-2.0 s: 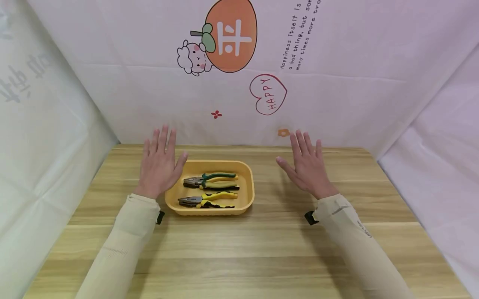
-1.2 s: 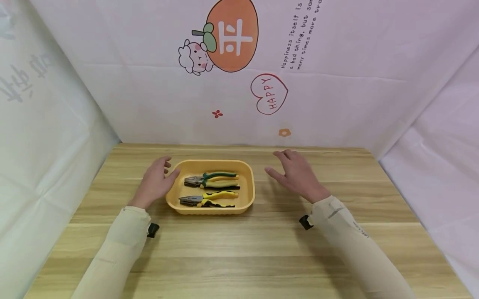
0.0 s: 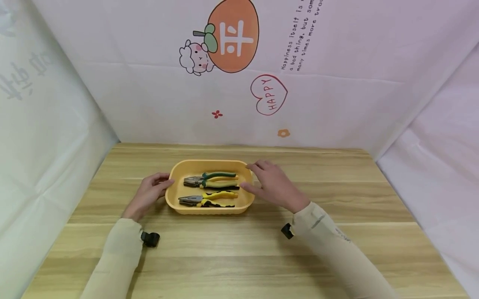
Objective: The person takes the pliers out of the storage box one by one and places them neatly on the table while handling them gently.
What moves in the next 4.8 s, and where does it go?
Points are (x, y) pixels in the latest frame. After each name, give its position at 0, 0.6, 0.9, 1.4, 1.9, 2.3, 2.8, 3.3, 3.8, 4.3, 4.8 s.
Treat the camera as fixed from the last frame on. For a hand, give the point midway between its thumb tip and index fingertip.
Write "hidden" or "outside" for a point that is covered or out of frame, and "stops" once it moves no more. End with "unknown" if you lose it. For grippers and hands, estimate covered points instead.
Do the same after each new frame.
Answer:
right hand: (248, 177) (239, 181) (235, 181) (225, 181) (217, 189) (215, 195) (214, 199) stops

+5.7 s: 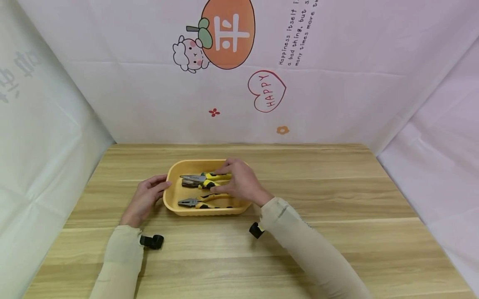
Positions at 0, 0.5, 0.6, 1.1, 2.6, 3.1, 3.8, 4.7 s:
yellow and black needle-nose pliers: (211, 179) (221, 172) (224, 171) (235, 167) (266, 165) (278, 165) (298, 166) (321, 169)
right hand: (217, 183) (227, 175) (229, 174) (239, 170) (268, 167) (280, 167) (300, 168) (323, 168)

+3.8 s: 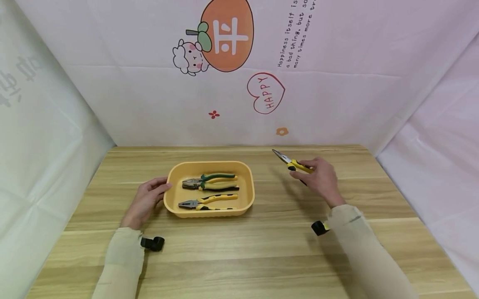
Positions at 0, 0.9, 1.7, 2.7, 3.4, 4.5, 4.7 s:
yellow and black needle-nose pliers: (297, 167) (321, 170) (337, 171) (342, 175) stops
right hand: (299, 168) (323, 169) (338, 170) (345, 175) stops

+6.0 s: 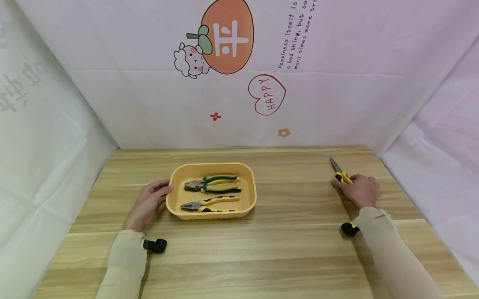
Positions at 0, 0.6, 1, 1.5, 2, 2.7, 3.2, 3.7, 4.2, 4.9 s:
right hand: (347, 179) (350, 177) (350, 172) (346, 167) (336, 165) (322, 165) (314, 165) (307, 165) (296, 166) (283, 167)

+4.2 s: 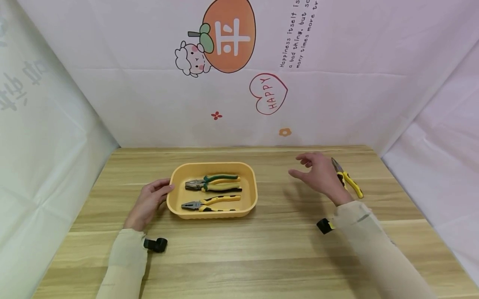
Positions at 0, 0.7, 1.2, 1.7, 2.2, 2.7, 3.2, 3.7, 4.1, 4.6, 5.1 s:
right hand: (298, 166) (284, 167) (277, 167) (268, 169) (258, 172) (248, 173) (239, 173) (233, 174) (229, 174) (225, 175) (223, 176)

